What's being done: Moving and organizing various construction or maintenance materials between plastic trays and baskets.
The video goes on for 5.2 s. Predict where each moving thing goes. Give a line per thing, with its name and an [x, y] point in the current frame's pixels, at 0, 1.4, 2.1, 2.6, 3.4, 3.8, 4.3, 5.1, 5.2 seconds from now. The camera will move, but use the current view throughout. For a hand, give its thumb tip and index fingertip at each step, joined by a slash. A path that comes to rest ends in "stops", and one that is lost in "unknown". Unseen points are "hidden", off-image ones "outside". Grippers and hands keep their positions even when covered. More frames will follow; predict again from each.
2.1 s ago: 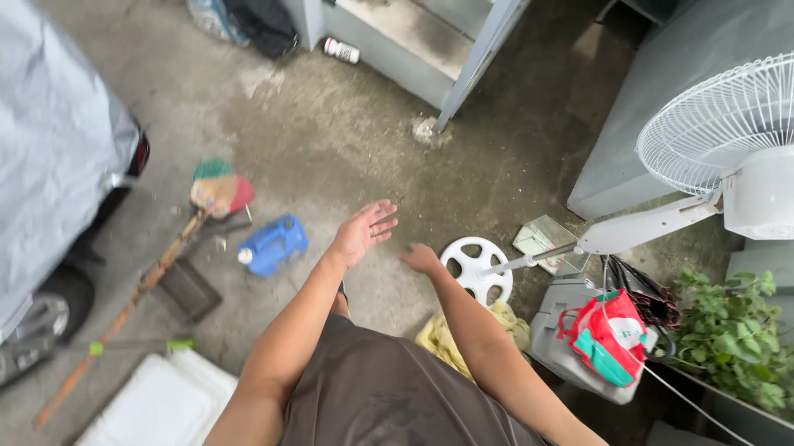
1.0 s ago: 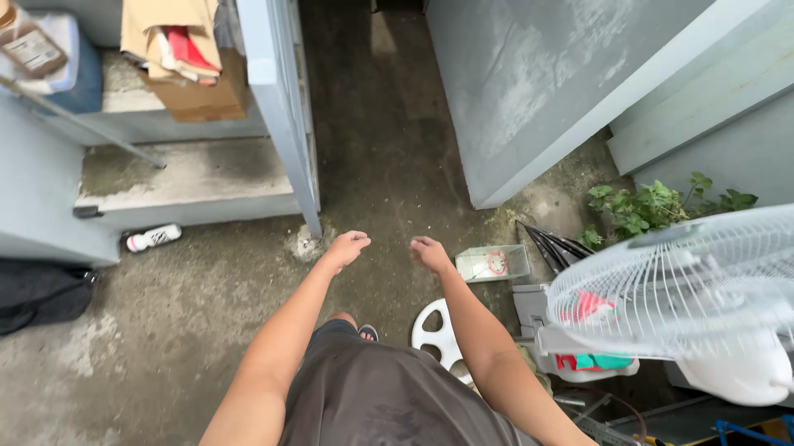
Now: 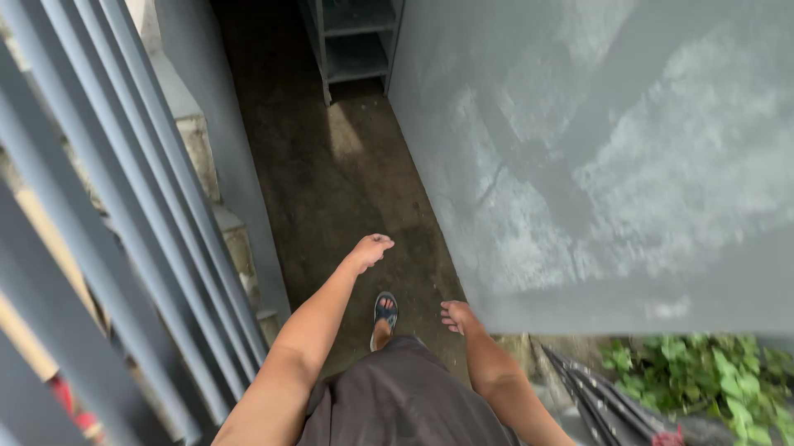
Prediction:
left hand: [394, 242]/[392, 243] outside outside outside outside outside outside outside outside
right hand: [442, 300]/[440, 301] outside outside outside outside outside outside outside outside

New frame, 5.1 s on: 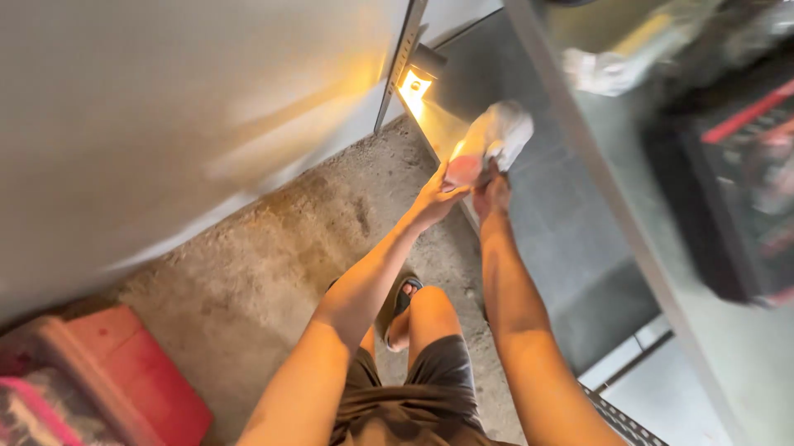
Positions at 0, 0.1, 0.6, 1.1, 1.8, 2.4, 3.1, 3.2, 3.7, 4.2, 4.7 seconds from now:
white plastic-wrapped roll: [490, 142] [488, 109] [476, 30] [482, 17] hidden hidden hidden hidden hidden hidden hidden
small clear bottle with white cap: hidden hidden hidden hidden hidden hidden [751, 89] [751, 89] [751, 89] [756, 82] outside
left hand: [467, 189]/[449, 159] [470, 161]/[451, 129] [466, 114]/[438, 83] [464, 114]/[440, 85] [461, 142]/[476, 130] [643, 378]/[675, 347] [647, 378]/[668, 364] [648, 348]/[670, 333] [695, 202]/[722, 181] [790, 80]/outside outside
right hand: [494, 159]/[489, 152] [493, 126]/[496, 120] [488, 43]/[484, 51] [484, 38]/[495, 27] [460, 157]/[472, 137] [705, 411]/[699, 386] outside/[728, 443] [707, 423]/[706, 412] [626, 298]/[628, 289] [667, 236]/[672, 227] [748, 122]/[764, 110]

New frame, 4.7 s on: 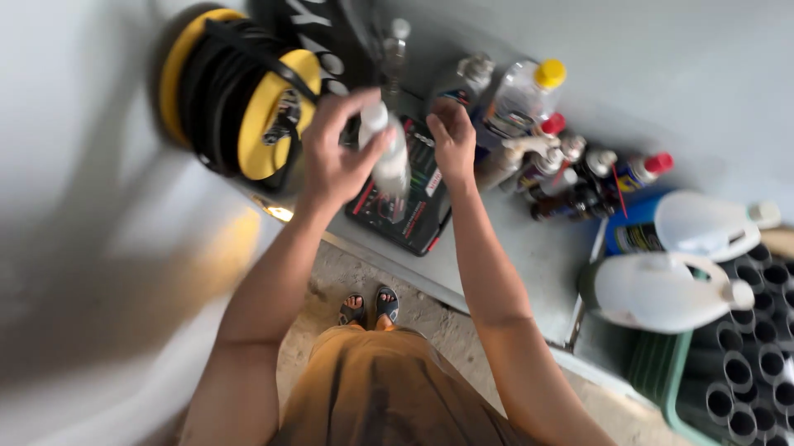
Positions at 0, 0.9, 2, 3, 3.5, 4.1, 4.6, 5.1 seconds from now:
small clear bottle with white cap: [387, 161] [270, 293] [253, 163] hidden hidden hidden hidden [199, 230]
small clear bottle with white cap: [395, 59] [395, 59] [395, 59] [395, 59] [382, 116] [292, 287] [294, 204] [293, 173]
left hand: [390, 127]/[374, 92] [256, 299]/[239, 285] [290, 241]/[270, 231] [331, 220]/[322, 207] [335, 228]/[322, 213] [311, 326]/[309, 304] [294, 277]/[280, 262] [293, 281]/[280, 266]
right hand: [432, 118]/[435, 106] [286, 305]/[293, 275] [263, 182]/[273, 153] [356, 129]/[365, 115] [354, 130]/[369, 117] [269, 333]/[269, 288] [272, 228]/[287, 209] [274, 209]/[280, 181]

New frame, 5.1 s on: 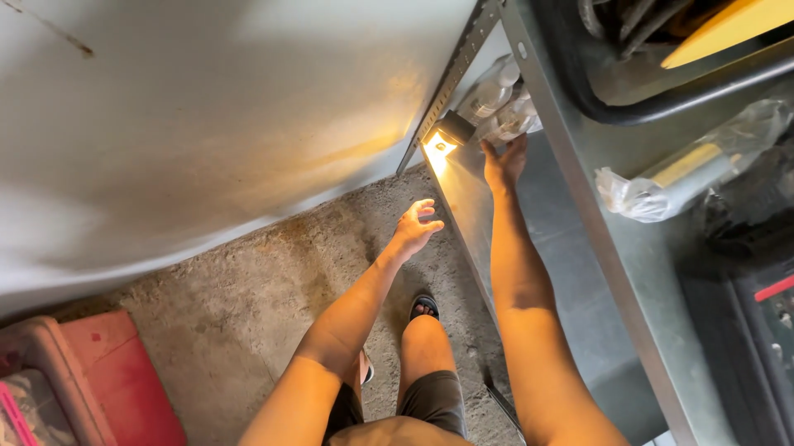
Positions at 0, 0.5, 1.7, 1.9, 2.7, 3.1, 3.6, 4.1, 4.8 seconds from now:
small clear bottle with white cap: [505, 123] [505, 117] [465, 127] [468, 117] [469, 100] [473, 108] hidden hidden hidden
left hand: [441, 225]/[431, 201] [440, 227]/[430, 205] [427, 202]/[414, 181] [427, 195]/[412, 175] [425, 197]/[412, 176] [426, 202]/[411, 183] [418, 207]/[420, 203] [431, 248]/[442, 242] outside
right hand: [480, 141]/[512, 119] [478, 137]/[511, 120] [491, 126]/[492, 100] [501, 134]/[489, 123] [454, 128]/[475, 103] [452, 138]/[470, 118] [435, 203]/[433, 190] [458, 292]/[460, 262] outside

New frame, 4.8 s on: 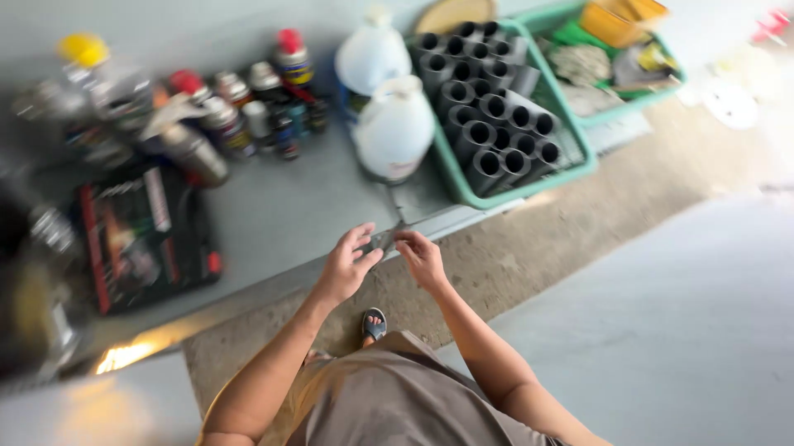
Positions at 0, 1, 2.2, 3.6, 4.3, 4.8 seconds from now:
green basket with yellow tub and scraps: [599, 59] [599, 59] [680, 68] [746, 66] [730, 53] [732, 55]
left hand: [381, 251]/[372, 223] [491, 160]/[480, 134] [720, 164]/[716, 141] [683, 132]/[671, 141] [696, 141]/[691, 141] [682, 136]/[677, 138]
right hand: [398, 241]/[397, 232] [524, 176]/[549, 171] [648, 122]/[656, 126] [774, 119]/[765, 101] [741, 95]/[724, 81] [724, 90]/[713, 79]

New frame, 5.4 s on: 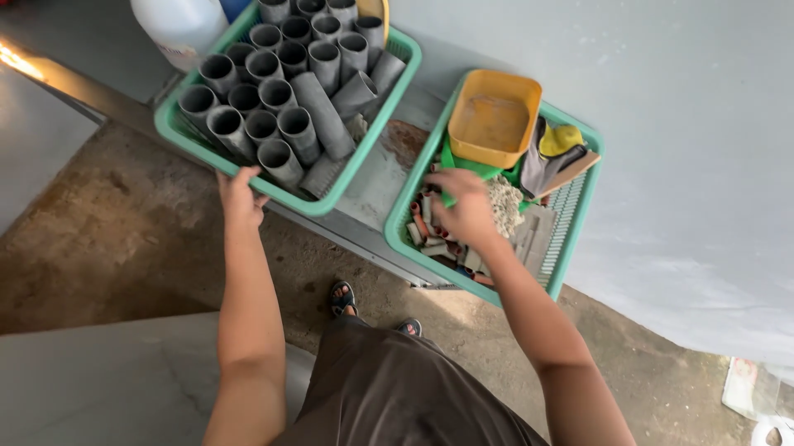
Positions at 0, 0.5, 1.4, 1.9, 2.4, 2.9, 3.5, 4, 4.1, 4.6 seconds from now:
green basket of gray pipes: [292, 99] [292, 99] [292, 99] [292, 99] [307, 100] [302, 88] [295, 85] [299, 82] [300, 78] [311, 55]
green basket with yellow tub and scraps: [496, 196] [496, 196] [496, 196] [475, 187] [465, 170] stops
left hand: [253, 168]/[230, 155] [276, 176]/[262, 169] [273, 184]/[283, 183] [290, 185]/[291, 182] [246, 171]/[247, 171] [199, 108]/[203, 98] [206, 116]/[217, 93] [202, 116]/[215, 92] [204, 119]/[214, 95] [211, 96]/[219, 67]
right hand: [436, 199]/[430, 178] [366, 171]/[358, 161] [491, 193]/[503, 165] [541, 213]/[552, 193] [404, 167]/[405, 147] [379, 146]/[387, 122] [378, 153]/[397, 106] [382, 151]/[408, 101] [382, 148]/[408, 97] [395, 117]/[428, 62]

